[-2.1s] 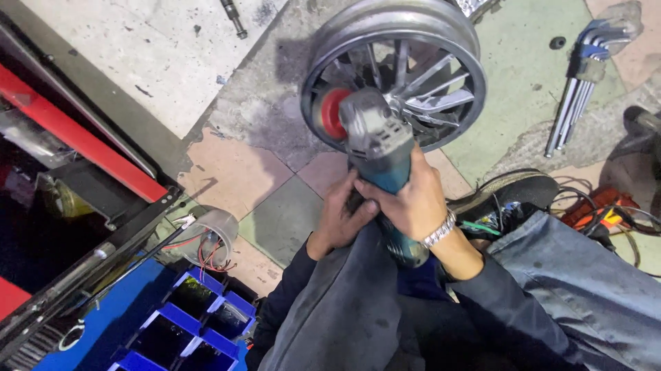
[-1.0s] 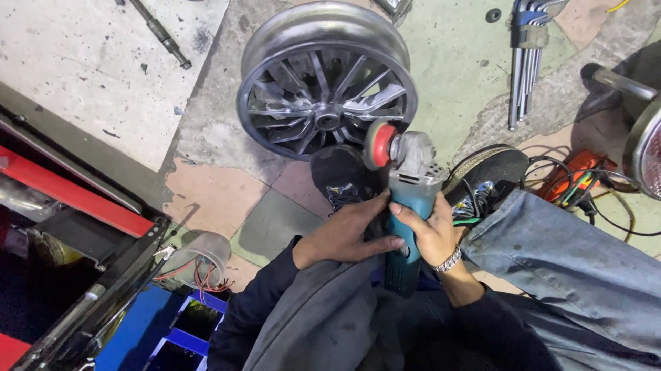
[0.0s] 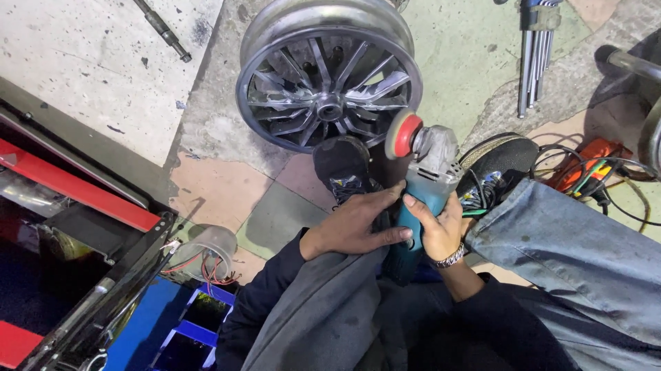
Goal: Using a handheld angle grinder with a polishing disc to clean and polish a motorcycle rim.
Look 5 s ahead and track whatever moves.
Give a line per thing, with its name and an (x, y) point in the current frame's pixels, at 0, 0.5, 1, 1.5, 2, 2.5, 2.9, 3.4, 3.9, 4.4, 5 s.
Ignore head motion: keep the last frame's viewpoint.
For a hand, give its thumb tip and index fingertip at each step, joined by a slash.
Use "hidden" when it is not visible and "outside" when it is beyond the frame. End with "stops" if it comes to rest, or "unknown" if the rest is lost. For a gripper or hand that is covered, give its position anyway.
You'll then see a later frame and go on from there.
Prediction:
teal angle grinder with red polishing disc: (424, 195) (418, 194) (421, 193) (401, 192) (390, 185) (383, 179) (384, 178) (411, 195) (411, 192) (426, 186) (433, 200)
left hand: (405, 237)/(405, 187) (398, 235)/(399, 186) (402, 232)/(401, 181) (383, 228)/(384, 190) (371, 224)/(368, 185) (366, 222)/(363, 182) (367, 219)/(362, 177) (380, 233)/(382, 188) (380, 232)/(386, 206) (394, 227)/(399, 187) (402, 236)/(409, 202)
right hand: (402, 204)/(421, 185) (392, 202)/(411, 183) (397, 201)/(413, 183) (380, 206)/(395, 182) (366, 195)/(382, 167) (358, 192)/(379, 162) (356, 191)/(378, 161) (373, 203)/(417, 176) (373, 201)/(418, 167) (393, 197)/(434, 167) (406, 209)/(440, 182)

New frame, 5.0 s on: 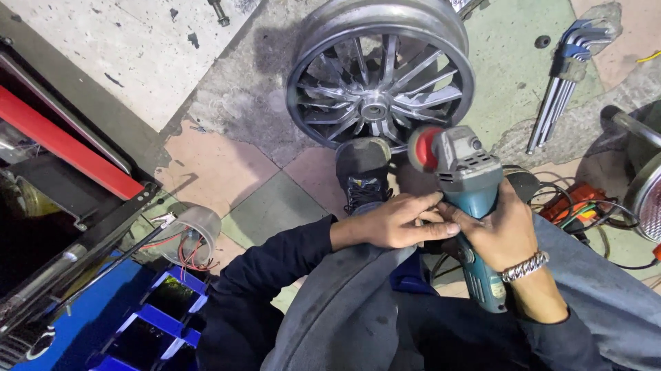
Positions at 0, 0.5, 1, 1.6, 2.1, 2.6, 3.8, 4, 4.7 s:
teal angle grinder with red polishing disc: (471, 204) (460, 203) (459, 202) (460, 203) (475, 222) (468, 242) (424, 188) (424, 189) (427, 183)
silver spoked motorcycle rim: (380, 76) (380, 76) (380, 76) (380, 76) (371, 80) (346, 118) (334, 131) stops
left hand: (452, 231)/(449, 203) (442, 236)/(439, 203) (437, 234)/(436, 210) (435, 237)/(435, 208) (391, 63)/(360, 11) (290, 141)/(292, 136) (411, 205)/(417, 209) (409, 200)/(416, 207) (406, 197)/(415, 199)
right hand: (444, 208)/(479, 188) (431, 209)/(466, 186) (424, 206)/(464, 184) (424, 210)/(465, 187) (452, 224)/(481, 203) (445, 245)/(473, 229) (410, 183)/(438, 173) (412, 183)/(438, 174) (412, 187)/(438, 167)

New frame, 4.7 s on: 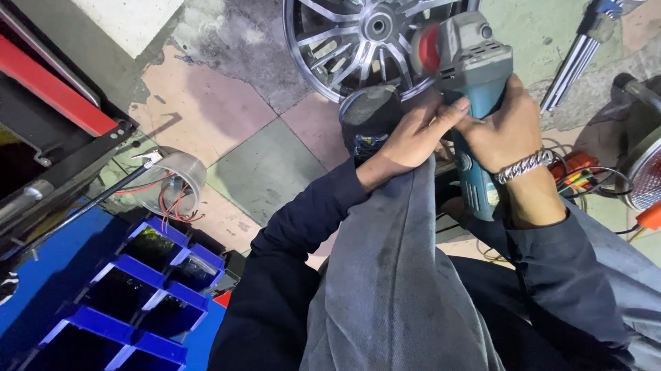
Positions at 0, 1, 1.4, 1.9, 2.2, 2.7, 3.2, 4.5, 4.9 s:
teal angle grinder with red polishing disc: (477, 101) (472, 97) (476, 92) (466, 99) (460, 100) (477, 108) (485, 113) (461, 81) (457, 79)
left hand: (461, 110)/(460, 122) (453, 89)/(468, 107) (455, 86)/(468, 105) (442, 92)/(456, 110) (435, 96)/(450, 118) (455, 103)/(465, 126) (468, 117)/(474, 130) (450, 85)/(462, 99) (442, 82)/(458, 97)
right hand: (455, 110)/(486, 87) (455, 95)/(480, 79) (458, 95)/(480, 77) (443, 100)/(471, 84) (439, 102)/(467, 84) (453, 115)/(486, 95) (465, 128)/(502, 105) (447, 95)/(480, 76) (444, 91)/(478, 72)

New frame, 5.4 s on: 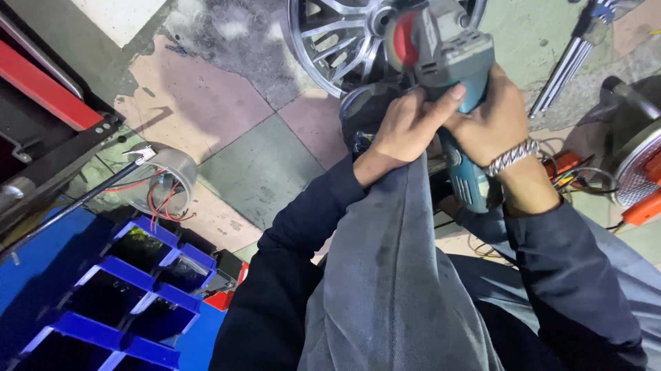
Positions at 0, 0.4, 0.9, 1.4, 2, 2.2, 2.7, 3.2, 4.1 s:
teal angle grinder with red polishing disc: (460, 93) (452, 87) (446, 81) (460, 80) (446, 83) (441, 78) (473, 75) (477, 58) (484, 81)
left hand: (456, 99)/(448, 113) (456, 93)/(432, 111) (450, 81)/(426, 106) (472, 93)/(448, 100) (449, 90)/(427, 109) (442, 82)/(424, 100) (454, 64)/(466, 90) (428, 30)/(463, 27) (465, 65)/(484, 98)
right hand: (443, 101)/(469, 72) (432, 96)/(451, 71) (427, 87)/(444, 68) (443, 88)/(469, 62) (426, 91)/(448, 66) (419, 84)/(443, 59) (448, 76)/(483, 48) (436, 55)/(472, 35) (467, 81)/(497, 55)

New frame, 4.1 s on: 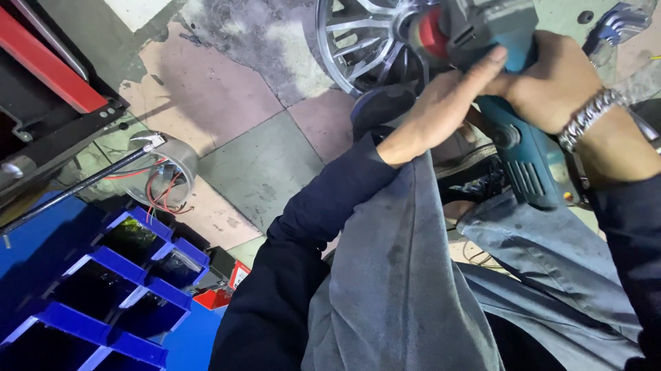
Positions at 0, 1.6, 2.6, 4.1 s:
teal angle grinder with red polishing disc: (504, 82) (517, 103) (451, 86) (487, 77)
silver spoked motorcycle rim: (406, 28) (371, 12) (399, 24) (399, 24)
left hand: (495, 61)/(504, 99) outside (446, 112)/(430, 95) (489, 106)/(485, 94)
right hand: (484, 84)/(514, 60) (507, 107)/(515, 90) (440, 86)/(442, 76) (468, 71)/(473, 60)

